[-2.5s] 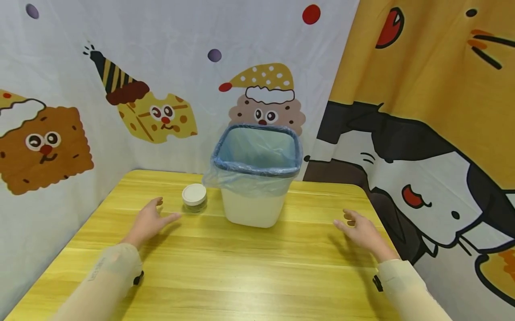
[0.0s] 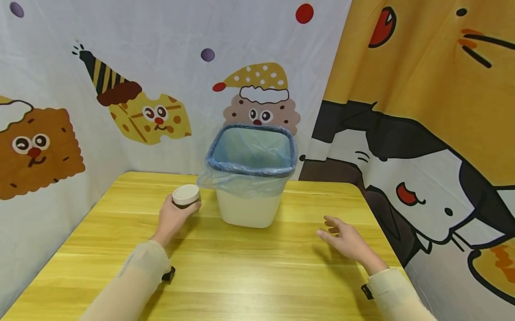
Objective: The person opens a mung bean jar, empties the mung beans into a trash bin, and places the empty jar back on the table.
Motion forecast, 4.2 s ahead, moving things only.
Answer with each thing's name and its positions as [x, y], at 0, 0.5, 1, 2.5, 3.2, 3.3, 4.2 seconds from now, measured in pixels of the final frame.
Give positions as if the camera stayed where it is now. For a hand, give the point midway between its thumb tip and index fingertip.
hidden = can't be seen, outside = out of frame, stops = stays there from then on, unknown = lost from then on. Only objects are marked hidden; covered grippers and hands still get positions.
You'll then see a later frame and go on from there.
small clear jar: [187, 202] [185, 211] [194, 220] [240, 246] [244, 247] [245, 248] [243, 255]
round white jar lid: [186, 193] [184, 202] [195, 210] [249, 237] [252, 237] [253, 237] [254, 248]
green mung beans: [186, 205] [184, 215] [192, 225] [237, 249] [243, 250] [244, 250] [241, 257]
left hand: [190, 198] [188, 205] [198, 215] [248, 244] [253, 246] [254, 246] [260, 255]
right hand: [323, 225] [315, 226] [305, 228] [251, 233] [250, 231] [250, 232] [251, 241]

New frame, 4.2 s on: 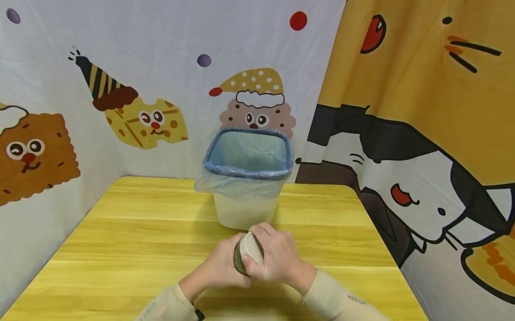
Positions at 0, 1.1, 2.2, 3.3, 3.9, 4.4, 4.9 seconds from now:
small clear jar: [241, 258] [241, 246] stops
round white jar lid: [252, 250] [248, 232] [254, 235] stops
green mung beans: [239, 259] [240, 249] stops
left hand: [258, 258] [243, 231] [245, 232] [249, 236] stops
right hand: [249, 243] [247, 231] [250, 241] [252, 240] [254, 232] [251, 239] [252, 235]

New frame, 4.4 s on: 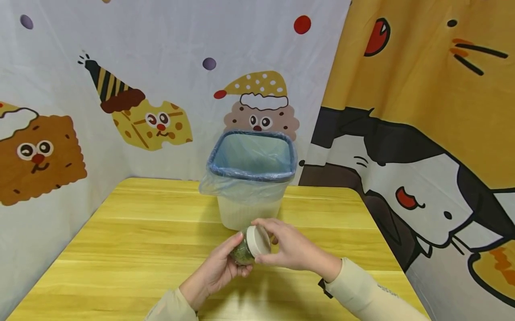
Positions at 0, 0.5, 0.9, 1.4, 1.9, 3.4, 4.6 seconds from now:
small clear jar: [244, 249] [243, 250] [242, 252] [242, 250] [242, 255] [243, 256] [223, 251]
round white jar lid: [258, 241] [259, 239] [257, 243] [257, 241] [257, 248] [268, 240] [329, 209]
green mung beans: [242, 251] [242, 252] [239, 254] [240, 253] [239, 257] [246, 253] [225, 247]
left hand: [248, 237] [248, 238] [247, 240] [246, 239] [257, 261] [250, 259] [229, 253]
right hand: [254, 241] [255, 236] [252, 242] [253, 238] [251, 247] [261, 240] [330, 208]

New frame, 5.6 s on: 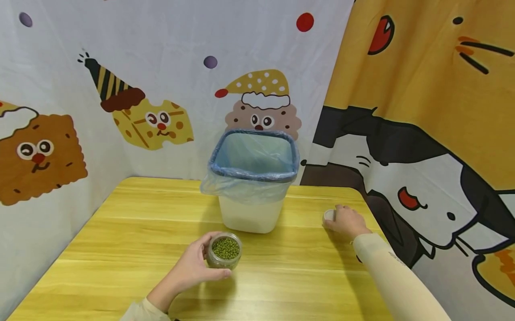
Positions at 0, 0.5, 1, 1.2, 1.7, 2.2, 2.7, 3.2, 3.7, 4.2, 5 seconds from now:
small clear jar: [224, 252] [223, 252] [222, 251] [220, 250] [202, 248] [191, 245] [177, 228] [172, 206] [186, 148] [213, 130] [228, 135]
round white jar lid: [331, 217] [330, 217] [330, 217] [331, 218] [343, 219] stops
green mung beans: [225, 249] [225, 249] [224, 248] [222, 246] [204, 245] [193, 241] [178, 225] [174, 201] [189, 145] [213, 131] [228, 137]
left hand: [229, 255] [228, 253] [228, 253] [226, 252] [208, 249] [197, 244] [183, 228] [179, 205] [192, 151] [215, 131] [230, 135]
right hand: [334, 216] [332, 219] [333, 219] [333, 219] [334, 216] [332, 209] [306, 176] [277, 189] [276, 191] [276, 194] unknown

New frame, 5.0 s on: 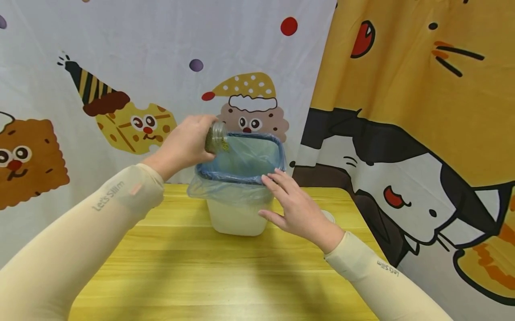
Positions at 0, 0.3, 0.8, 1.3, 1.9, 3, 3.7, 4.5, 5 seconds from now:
small clear jar: [215, 137] [217, 138] [217, 140] [218, 140] [220, 142] [223, 143] stops
green mung beans: [215, 140] [218, 141] [217, 144] [218, 145] [220, 148] [223, 150] [224, 150] [226, 153] hidden
left hand: [216, 138] [218, 139] [218, 139] [219, 141] [220, 143] [223, 144] [224, 142] stops

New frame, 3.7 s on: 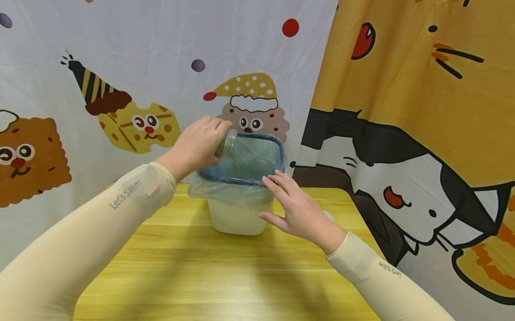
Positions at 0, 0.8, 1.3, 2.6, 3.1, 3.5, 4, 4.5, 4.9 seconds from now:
left hand: [225, 142] [226, 143] [226, 140] [235, 135] [236, 136] [239, 139] [241, 148] [239, 148] [237, 145]

